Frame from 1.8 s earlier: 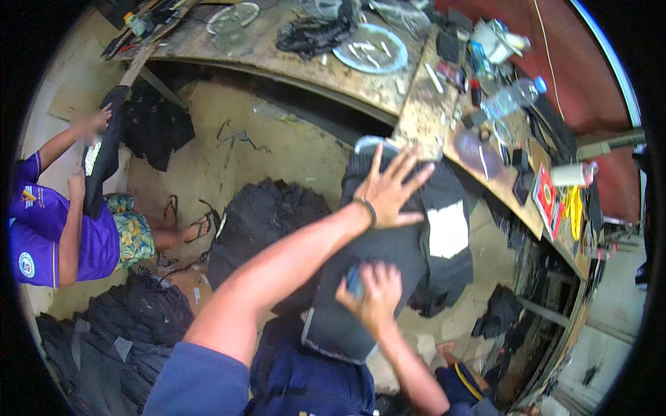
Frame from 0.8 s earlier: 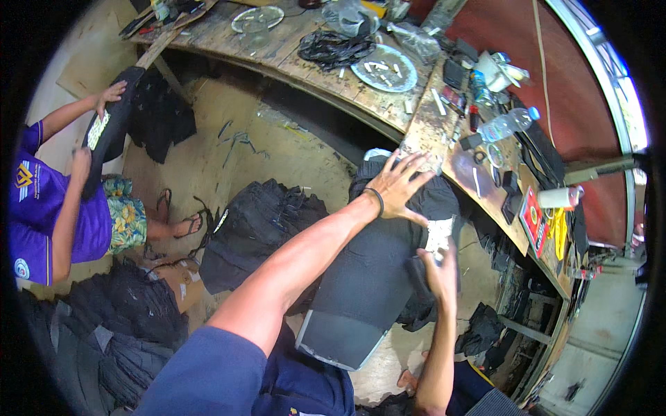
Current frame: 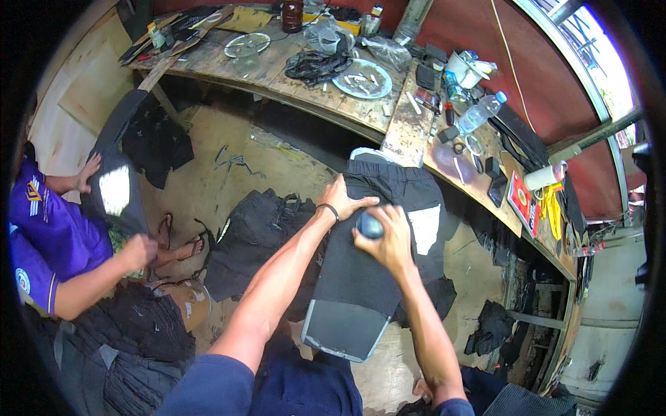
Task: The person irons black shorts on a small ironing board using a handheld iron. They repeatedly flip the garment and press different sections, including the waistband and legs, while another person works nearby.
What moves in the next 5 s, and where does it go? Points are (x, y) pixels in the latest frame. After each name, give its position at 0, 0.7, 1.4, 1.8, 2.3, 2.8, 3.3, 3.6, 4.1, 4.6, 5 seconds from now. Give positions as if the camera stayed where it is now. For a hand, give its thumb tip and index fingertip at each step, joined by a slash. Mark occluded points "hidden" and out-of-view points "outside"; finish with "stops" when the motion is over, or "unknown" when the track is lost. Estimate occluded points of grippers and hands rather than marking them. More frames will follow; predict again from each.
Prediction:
small blue handheld iron: (369, 226) (406, 280) (341, 371) (377, 339) (338, 293) (353, 277) (335, 329) (350, 328) (333, 308) (393, 276) (412, 220)
black shorts with white patterned pocket: (375, 237) (373, 240) (311, 330) (336, 310) (338, 255) (341, 257) (343, 259) (341, 262) (348, 311) (355, 283) (362, 256)
left hand: (375, 204)/(343, 173) (334, 249)/(328, 247) (251, 315)/(244, 316) (350, 328)/(363, 287) (390, 266)/(423, 219) unknown
right hand: (355, 241)/(368, 223) (403, 266)/(407, 268) (328, 370)/(357, 340) (390, 318)/(384, 323) (324, 282)/(348, 274) (324, 292)/(344, 284) (327, 314)/(344, 305) (341, 320)/(358, 311) (307, 303)/(339, 285) (368, 265)/(405, 254) (394, 213)/(420, 212)

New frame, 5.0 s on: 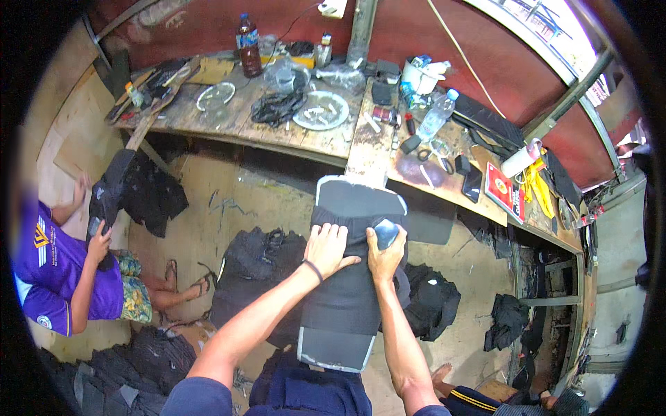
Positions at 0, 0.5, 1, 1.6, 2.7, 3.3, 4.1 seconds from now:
small blue handheld iron: (386, 234) (382, 233) (399, 226) (332, 306) (369, 304) outside (374, 390)
black shorts with white patterned pocket: (346, 276) (340, 272) (340, 274) (353, 281) (356, 275) (342, 393) (423, 298)
left hand: (356, 260)/(341, 242) (359, 265)/(332, 259) (353, 250)/(337, 236) (368, 249)/(343, 188) (368, 240)/(343, 191) outside/(340, 400) (278, 283)/(275, 263)
right hand: (368, 231)/(394, 225) (366, 229)/(390, 227) (381, 229)/(399, 225) (323, 308)/(333, 290) (355, 302)/(368, 292) (392, 404)/(387, 400) (373, 378)/(390, 372)

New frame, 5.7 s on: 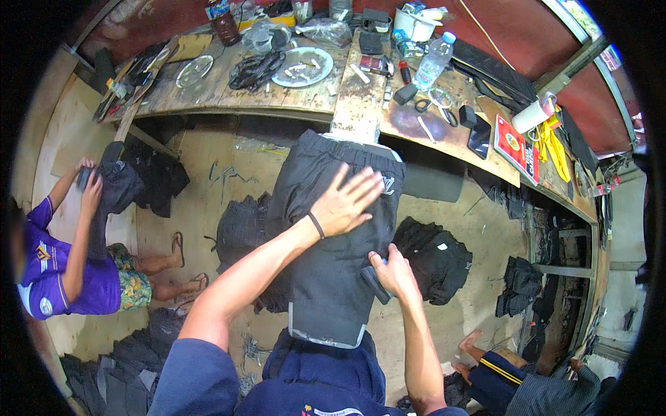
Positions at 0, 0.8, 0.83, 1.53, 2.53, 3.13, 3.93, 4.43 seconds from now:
small blue handheld iron: (376, 282) (380, 311) (383, 303) (331, 196) (343, 253) (319, 270) (256, 285) (376, 152)
black shorts with white patterned pocket: (335, 224) (343, 218) (341, 215) (335, 215) (342, 214) (344, 213) (339, 288) (349, 217)
left hand: (370, 218)/(376, 180) (359, 245)/(371, 205) (358, 223)/(364, 180) (381, 179)/(357, 156) (380, 175)/(357, 153) (384, 173)/(366, 148) (273, 283)/(281, 273) (345, 173)/(288, 150)
right hand: (372, 254)/(391, 246) (392, 281)/(389, 278) (396, 279)/(392, 277) (321, 213)/(339, 201) (327, 252)/(345, 240) (306, 269)/(321, 256) (248, 303)/(263, 276) (354, 156)/(386, 144)

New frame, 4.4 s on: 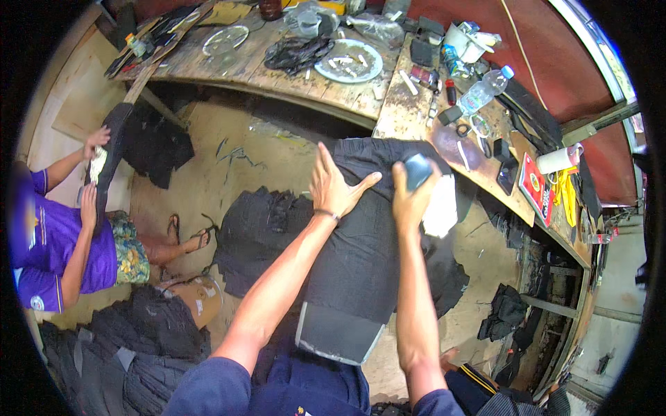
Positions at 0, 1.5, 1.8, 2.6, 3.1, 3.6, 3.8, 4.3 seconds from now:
small blue handheld iron: (416, 172) (348, 285) (333, 282) (419, 213) (412, 281) (371, 251) (370, 206) (437, 224)
black shorts with white patterned pocket: (369, 229) (377, 217) (382, 216) (379, 212) (368, 234) (372, 227) stops
left hand: (379, 186)/(320, 148) (419, 181)/(419, 133) (423, 169)/(421, 132) (411, 141)/(407, 127) (315, 277)/(323, 272) (394, 197)/(388, 135) (395, 189)/(386, 131) (380, 154)/(365, 125)
right hand: (394, 171)/(426, 164) (338, 277)/(351, 261) (322, 276)/(334, 256) (404, 216)/(420, 199) (415, 254)/(413, 262) (358, 257)/(379, 238) (357, 216)/(374, 198) (457, 200)/(441, 206)

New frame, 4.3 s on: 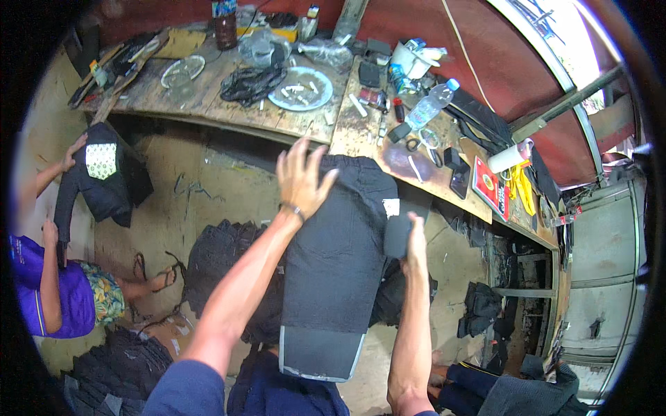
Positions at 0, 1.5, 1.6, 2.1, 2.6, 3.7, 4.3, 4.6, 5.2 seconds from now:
small blue handheld iron: (396, 236) (328, 247) (326, 240) (301, 316) (302, 348) (358, 296) (350, 288) (363, 276) (363, 289)
black shorts with white patterned pocket: (335, 244) (313, 247) (316, 240) (316, 245) (316, 248) (319, 240) (327, 273) (320, 318) (331, 303)
left hand: (335, 177)/(319, 151) (370, 241)/(388, 188) (372, 238)/(391, 185) (373, 233)/(389, 186) (374, 244)/(389, 197) (371, 223)/(373, 176) (285, 267)/(283, 254) (277, 325)/(281, 324) (313, 292)/(277, 262)
right hand: (413, 211)/(399, 218) (308, 254)/(332, 244) (305, 252)/(328, 242) (294, 301)/(313, 290) (296, 350)/(310, 337) (347, 281)/(362, 273) (332, 284)/(366, 272) (333, 287)/(372, 262) (335, 282)/(369, 271)

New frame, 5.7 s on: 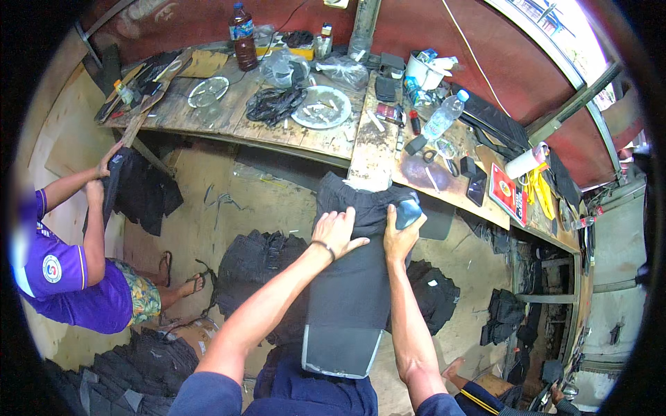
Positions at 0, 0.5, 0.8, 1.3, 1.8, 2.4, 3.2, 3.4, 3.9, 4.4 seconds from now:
small blue handheld iron: (407, 212) (402, 214) (403, 214) (334, 267) (332, 304) (346, 312) (404, 269) (392, 295) outside (404, 377)
black shorts with white patterned pocket: (356, 250) (350, 255) (350, 254) (359, 243) (360, 244) (359, 246) (355, 251) (352, 270) (365, 399) (429, 315)
left hand: (366, 243)/(346, 217) (360, 240)/(351, 235) (348, 221)/(342, 192) (372, 211)/(347, 160) (374, 209)/(342, 182) (372, 203)/(340, 182) (321, 242)/(316, 234) (307, 298)/(305, 284) (324, 409)/(324, 384) (354, 327)/(352, 311)
right hand: (391, 207)/(412, 211) (387, 208)/(408, 210) (386, 211)/(408, 212) (338, 267)/(346, 238) (326, 302)/(331, 277) (337, 302)/(350, 283) (408, 247)/(402, 253) (397, 273)/(389, 278) (395, 414)/(390, 412) (411, 363)/(424, 361)

